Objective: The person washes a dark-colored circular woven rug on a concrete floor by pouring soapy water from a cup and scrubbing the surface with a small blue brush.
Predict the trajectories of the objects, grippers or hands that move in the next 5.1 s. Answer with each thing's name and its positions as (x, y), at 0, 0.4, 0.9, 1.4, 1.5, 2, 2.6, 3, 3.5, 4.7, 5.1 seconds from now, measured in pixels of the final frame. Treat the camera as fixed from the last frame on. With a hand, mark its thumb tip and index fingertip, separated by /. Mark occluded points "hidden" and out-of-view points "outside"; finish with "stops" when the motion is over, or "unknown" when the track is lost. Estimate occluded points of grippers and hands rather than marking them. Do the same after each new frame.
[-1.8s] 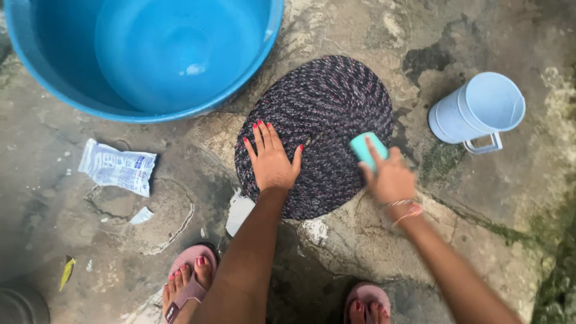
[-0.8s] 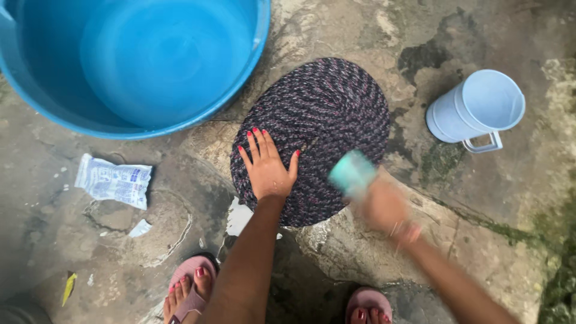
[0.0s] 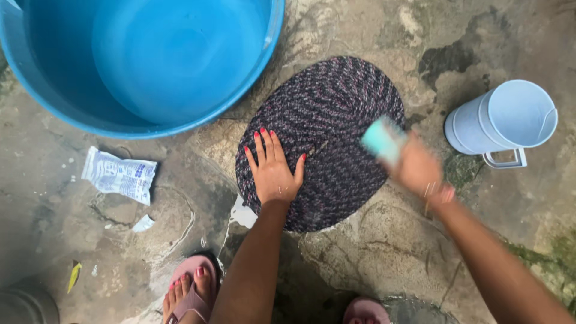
small turquoise scrub brush: (384, 140) (305, 227) (312, 215) (298, 221) (342, 166) (314, 194) (364, 157) (327, 228) (333, 230) (342, 184) (312, 224)
left hand: (302, 157)/(269, 135) (298, 157)/(269, 135) (287, 157)/(275, 137) (275, 156)/(269, 136) (273, 158)/(268, 138) (273, 158)/(268, 138) (274, 158)/(268, 139) (286, 161)/(267, 134) (285, 162)/(266, 135) (287, 158)/(275, 131) (303, 151)/(294, 120)
right hand: (377, 167)/(389, 138) (334, 189)/(346, 160) (322, 220)/(320, 203) (317, 222)/(318, 197) (347, 183)/(358, 167) (326, 204)/(314, 182) (364, 179)/(374, 161) (336, 229)/(348, 220) (346, 234)/(350, 217) (329, 195)/(344, 169) (300, 242)/(303, 210)

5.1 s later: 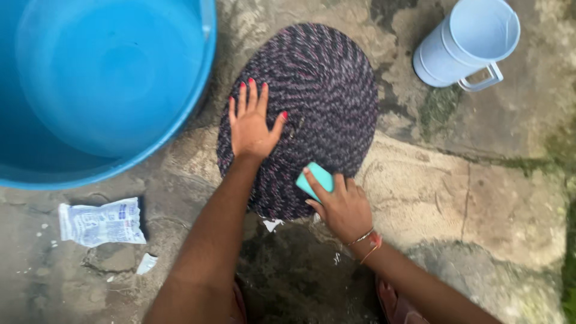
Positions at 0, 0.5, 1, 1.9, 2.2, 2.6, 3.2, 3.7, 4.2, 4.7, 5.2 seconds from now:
small turquoise scrub brush: (315, 182) (336, 102) (346, 71) (353, 90) (318, 195) (342, 159) (326, 186) (299, 198) (294, 172) (285, 177) (301, 155)
left hand: (281, 113)/(261, 82) (275, 107)/(267, 81) (272, 105)/(271, 82) (272, 103)/(269, 81) (273, 103)/(270, 80) (272, 103)/(269, 80) (271, 104)/(267, 79) (271, 107)/(268, 83) (273, 104)/(270, 81) stops
right hand: (309, 203)/(302, 171) (329, 125)/(358, 91) (333, 104)/(363, 72) (342, 116)/(353, 90) (322, 184)/(345, 176) (334, 177)/(353, 154) (330, 190)/(351, 166) (309, 199)/(316, 180) (297, 177)/(318, 148) (289, 184)/(302, 155) (300, 170)/(318, 145)

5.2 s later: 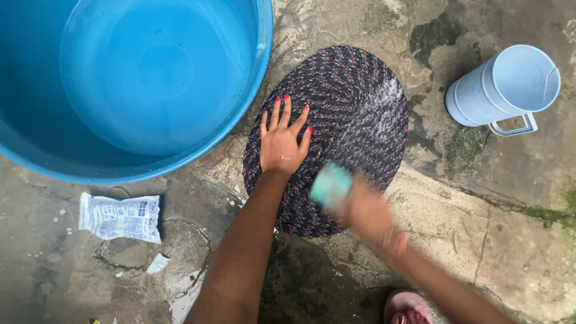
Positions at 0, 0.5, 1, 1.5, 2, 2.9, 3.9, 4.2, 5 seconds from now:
small turquoise scrub brush: (331, 185) (360, 174) (393, 151) (406, 125) (411, 112) (358, 203) (367, 124) (324, 200) (416, 75)
right hand: (329, 201)/(349, 178) (354, 195)/(387, 168) (384, 162)/(397, 132) (390, 135)/(410, 109) (397, 119)/(419, 98) (347, 202)/(367, 176) (352, 149)/(362, 116) (330, 208)/(336, 178) (398, 91)/(416, 62)

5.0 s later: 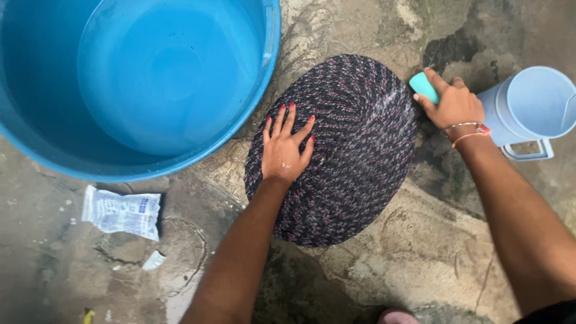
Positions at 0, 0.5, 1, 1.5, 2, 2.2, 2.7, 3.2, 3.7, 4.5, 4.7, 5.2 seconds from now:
small turquoise scrub brush: (425, 89) (402, 99) (409, 135) (414, 181) (403, 187) (410, 135) (330, 230) (300, 233) (415, 137) (465, 185) stops
left hand: (310, 139)/(313, 119) (310, 140)/(313, 120) (309, 138)/(313, 118) (310, 139)/(313, 119) (310, 138)/(312, 117) (310, 139)/(312, 117) (311, 141)/(314, 121) (312, 140)/(315, 120) (310, 134)/(301, 106) (318, 167)/(287, 134) (337, 179)/(288, 152) (342, 172)/(294, 149)
right hand: (405, 104)/(425, 76) (391, 121)/(411, 94) (397, 144)/(413, 115) (406, 179)/(423, 150) (395, 183)/(416, 155) (401, 142)/(423, 116) (328, 243)/(334, 208) (304, 248)/(313, 222) (403, 152)/(418, 121) (409, 171)/(422, 161) (407, 165)/(416, 161) (345, 128)/(378, 101)

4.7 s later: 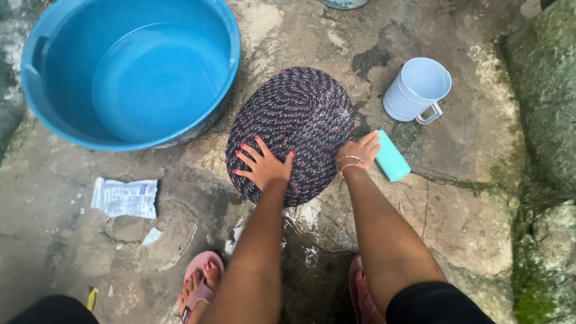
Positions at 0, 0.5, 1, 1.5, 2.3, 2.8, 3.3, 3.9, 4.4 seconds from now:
left hand: (293, 153)/(255, 137) (296, 147)/(259, 133) (297, 145)/(261, 131) (291, 151)/(263, 115) (283, 135)/(245, 138) (283, 139)/(246, 140) (285, 125)/(253, 107) (284, 119)/(257, 91) (283, 123)/(266, 87)
right hand: (348, 146)/(356, 144) (297, 122)/(318, 101) (299, 113)/(302, 84) (310, 119)/(330, 97) (292, 115)/(283, 87) (285, 127)/(274, 96) (293, 117)/(303, 90) (307, 116)/(308, 93) (310, 120)/(314, 97)

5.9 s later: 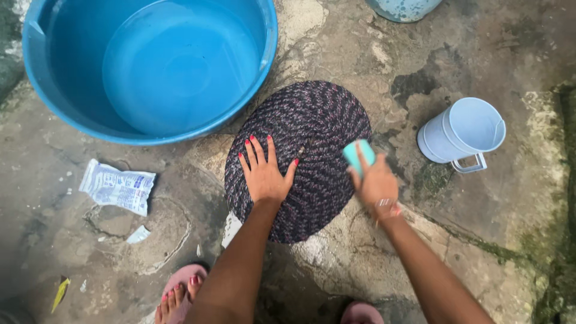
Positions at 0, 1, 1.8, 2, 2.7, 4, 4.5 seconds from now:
small turquoise scrub brush: (359, 157) (335, 180) (377, 151) (345, 217) (363, 107) (354, 90) (337, 163)
left hand: (295, 161)/(268, 136) (303, 157)/(273, 131) (301, 157)/(273, 131) (301, 156)/(272, 131) (302, 156)/(274, 130) (306, 168)/(312, 143) (302, 151)/(307, 126)
right hand: (347, 174)/(354, 149) (336, 205)/(342, 190) (367, 180)/(375, 158) (354, 225)/(349, 203) (357, 130)/(363, 105) (352, 111)/(362, 87) (333, 178)/(345, 153)

